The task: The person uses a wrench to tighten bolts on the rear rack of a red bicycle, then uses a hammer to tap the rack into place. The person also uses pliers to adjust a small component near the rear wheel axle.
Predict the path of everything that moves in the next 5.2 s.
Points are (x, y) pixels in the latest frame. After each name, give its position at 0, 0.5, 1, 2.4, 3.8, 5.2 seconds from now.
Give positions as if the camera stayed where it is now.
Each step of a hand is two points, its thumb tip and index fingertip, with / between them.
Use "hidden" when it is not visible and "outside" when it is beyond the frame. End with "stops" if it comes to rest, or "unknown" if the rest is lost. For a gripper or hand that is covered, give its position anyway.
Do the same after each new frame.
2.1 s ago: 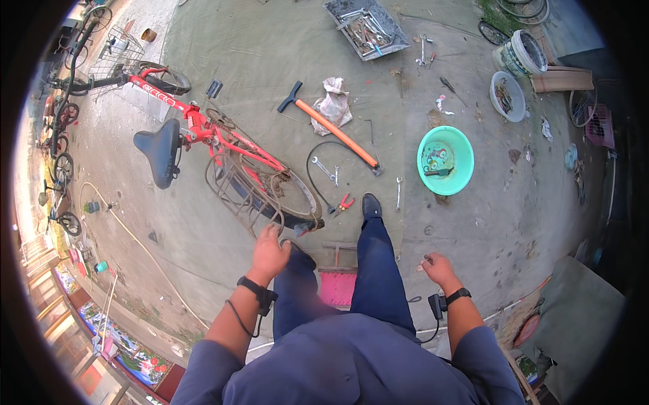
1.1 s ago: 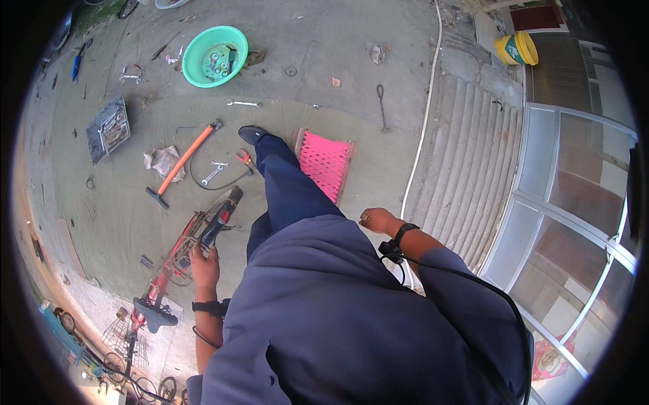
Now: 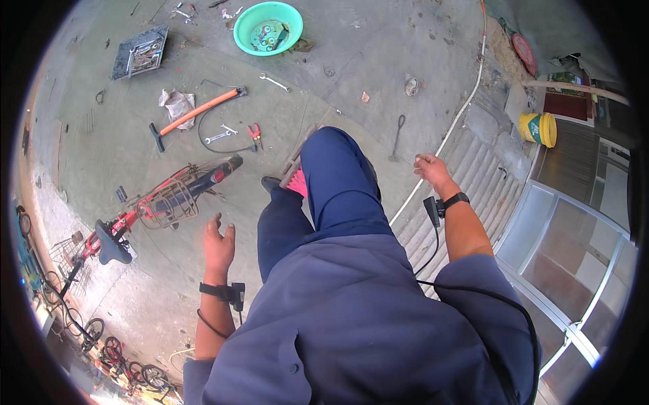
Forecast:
metal hammer with loop handle: (396, 139) (396, 139) (397, 142) (198, 172) (173, 179) (174, 181)
left hand: (231, 226)/(219, 215) (281, 181)/(271, 175) (362, 190)/(357, 191) (208, 178)/(214, 173) (170, 181)/(175, 178) (165, 184)/(170, 181)
right hand: (416, 161)/(415, 160) (437, 131)/(437, 131) (397, 128)/(407, 124) (230, 190)/(214, 177) (189, 192)/(197, 205) (187, 191)/(195, 204)

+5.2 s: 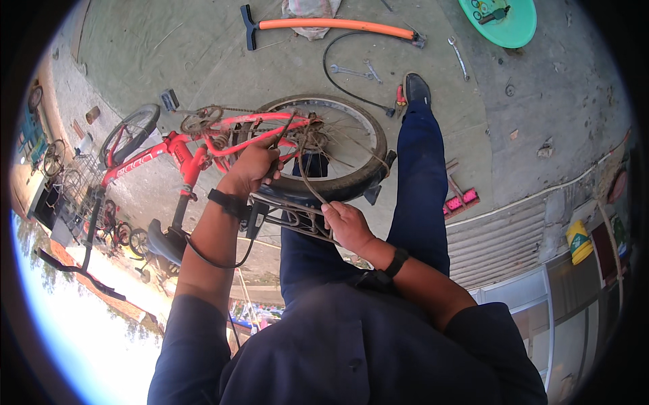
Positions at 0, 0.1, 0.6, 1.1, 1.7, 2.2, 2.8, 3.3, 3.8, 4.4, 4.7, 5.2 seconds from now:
metal hammer with loop handle: (281, 136) (279, 134) (285, 135) (253, 120) (281, 132) (285, 135) (284, 133) (257, 128) (195, 139) (169, 158) stops
left hand: (272, 149)/(274, 134) (273, 151)/(276, 137) (283, 153)/(286, 138) (256, 137)/(255, 124) (273, 149)/(275, 136) (283, 153)/(286, 138) (281, 150)/(284, 139) (258, 156)/(257, 144) (228, 176)/(208, 165) (214, 183)/(194, 182) stops
right hand: (326, 205)/(330, 221) (326, 205)/(330, 222) (326, 208)/(330, 220) (325, 210)/(329, 220) (323, 211)/(330, 220) (324, 212)/(329, 220) (324, 211)/(330, 220) (328, 210)/(333, 224) (343, 153)/(345, 161) (282, 126)/(298, 112) (280, 133)/(296, 119) (281, 132)/(295, 119)

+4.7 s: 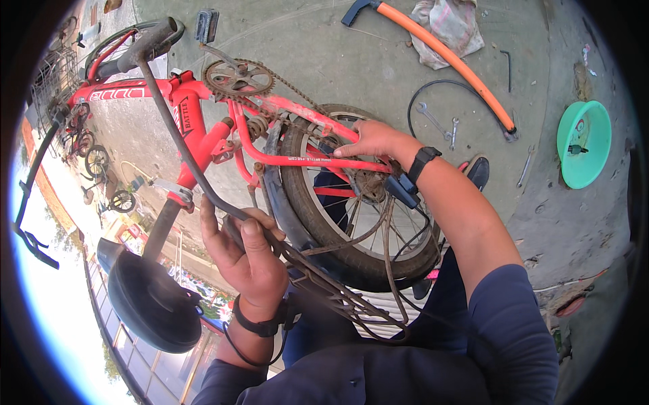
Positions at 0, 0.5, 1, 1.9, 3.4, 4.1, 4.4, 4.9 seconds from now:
red bicycle with rear rack: (221, 134) (221, 133) (227, 131) (214, 172) (272, 187) (268, 192) (269, 191) (249, 189)
metal hammer with loop handle: (172, 132) (176, 125) (182, 126) (200, 136) (334, 222) (332, 228) (299, 213) (312, 222)
left hand: (246, 222)/(204, 195) (250, 222)/(207, 195) (246, 218)/(209, 187) (246, 197)/(218, 164) (340, 247)/(334, 228) (333, 248)/(329, 227) (318, 240)/(309, 221) (316, 244)/(312, 224)
right hand: (338, 155)/(357, 143) (339, 154)/(357, 142) (376, 148)/(378, 147) (415, 242)/(408, 218) (433, 297)/(414, 311) (429, 303)/(412, 313) stops

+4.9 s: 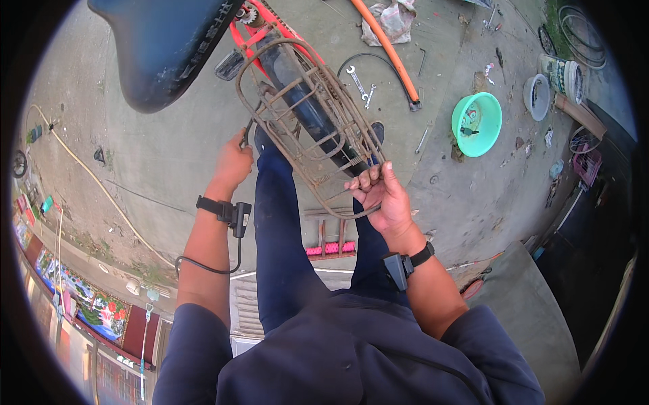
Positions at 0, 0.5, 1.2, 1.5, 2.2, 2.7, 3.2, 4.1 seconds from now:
red bicycle with rear rack: (253, 30) (239, 14) (235, 12) stops
metal hammer with loop handle: (249, 125) (256, 145) (259, 157) (212, 180) (336, 69) (332, 78) (333, 79) (314, 25)
left hand: (250, 148)/(245, 132) (254, 159)/(253, 142) (258, 177)/(253, 160) (212, 239)/(198, 215) (343, 99)/(325, 76) (336, 89)/(330, 80) (335, 92)/(328, 83) (329, 44)/(321, 36)
right hand: (391, 162)/(376, 179) (384, 169)/(370, 185) (380, 171)/(367, 187) (374, 171)/(361, 187) (351, 171)/(338, 182) (342, 176)/(330, 187) (340, 177)/(328, 188) (338, 179)/(329, 191)

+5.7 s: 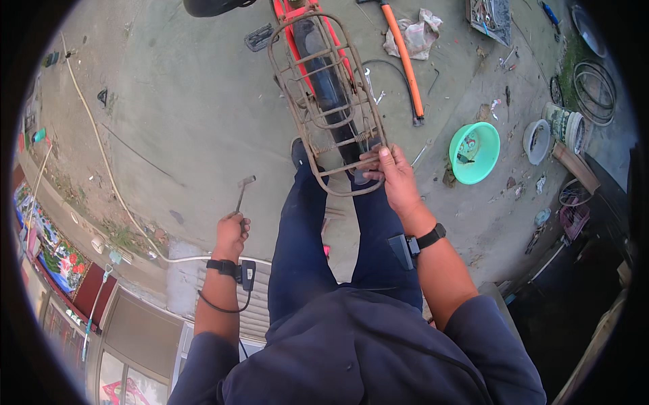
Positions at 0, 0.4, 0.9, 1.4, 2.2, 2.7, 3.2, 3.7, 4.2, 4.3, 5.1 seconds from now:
red bicycle with rear rack: (299, 20) (306, 32) (303, 38) (322, 55) stops
metal hammer with loop handle: (239, 202) (242, 173) (258, 148) stops
red and yellow pliers: hidden hidden (368, 135) (368, 135) (368, 135) (368, 135) (366, 135) (382, 130) (436, 119) (435, 122) (441, 149)
left hand: (240, 216)/(243, 215) (239, 192)/(243, 189) (257, 199)/(253, 197) (299, 192)/(296, 188) (310, 171)/(312, 169) (305, 171)/(304, 163) (286, 150)/(281, 145) (262, 168)/(255, 159) (338, 191)/(336, 187) (365, 195)/(364, 191) (424, 156)/(418, 150)
right hand: (383, 147)/(370, 151) (394, 149)/(383, 150) (385, 150)/(373, 150) (436, 148)/(428, 151) (423, 133)/(420, 134) (421, 157)/(422, 156) (370, 136)/(368, 133) (384, 137)/(389, 134) (429, 120)/(423, 117) (430, 119)/(422, 116) (433, 141)/(422, 134)

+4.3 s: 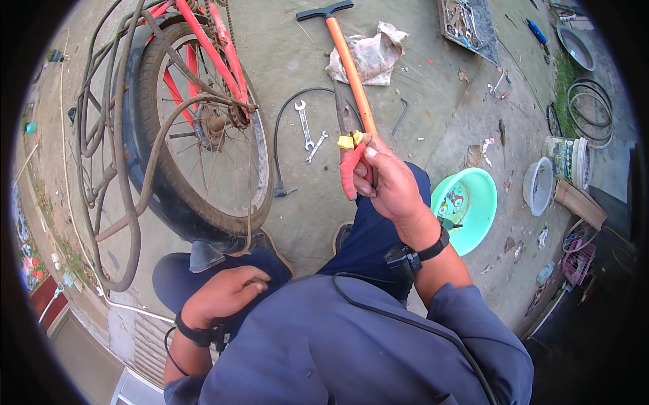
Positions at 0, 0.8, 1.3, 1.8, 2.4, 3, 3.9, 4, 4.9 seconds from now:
red and yellow pliers: (349, 140) (338, 202) (341, 207) (350, 190) (351, 188) (350, 203) (345, 199) (343, 191) (307, 162)
left hand: (260, 284)/(265, 277) (343, 224)/(331, 211) (325, 215)/(323, 210) (345, 219)/(335, 199) (342, 223)/(333, 208) (332, 226)/(325, 211) (327, 216)/(324, 200) (328, 214)/(323, 200) (222, 348)/(222, 325)
right hand: (363, 149)/(349, 146) (349, 188)/(329, 174) (350, 182)/(334, 169) (349, 174)/(340, 163) (339, 174)/(335, 154) (362, 177)/(345, 163) (366, 166)/(345, 182) (358, 169)/(344, 179) (304, 169)/(298, 160)

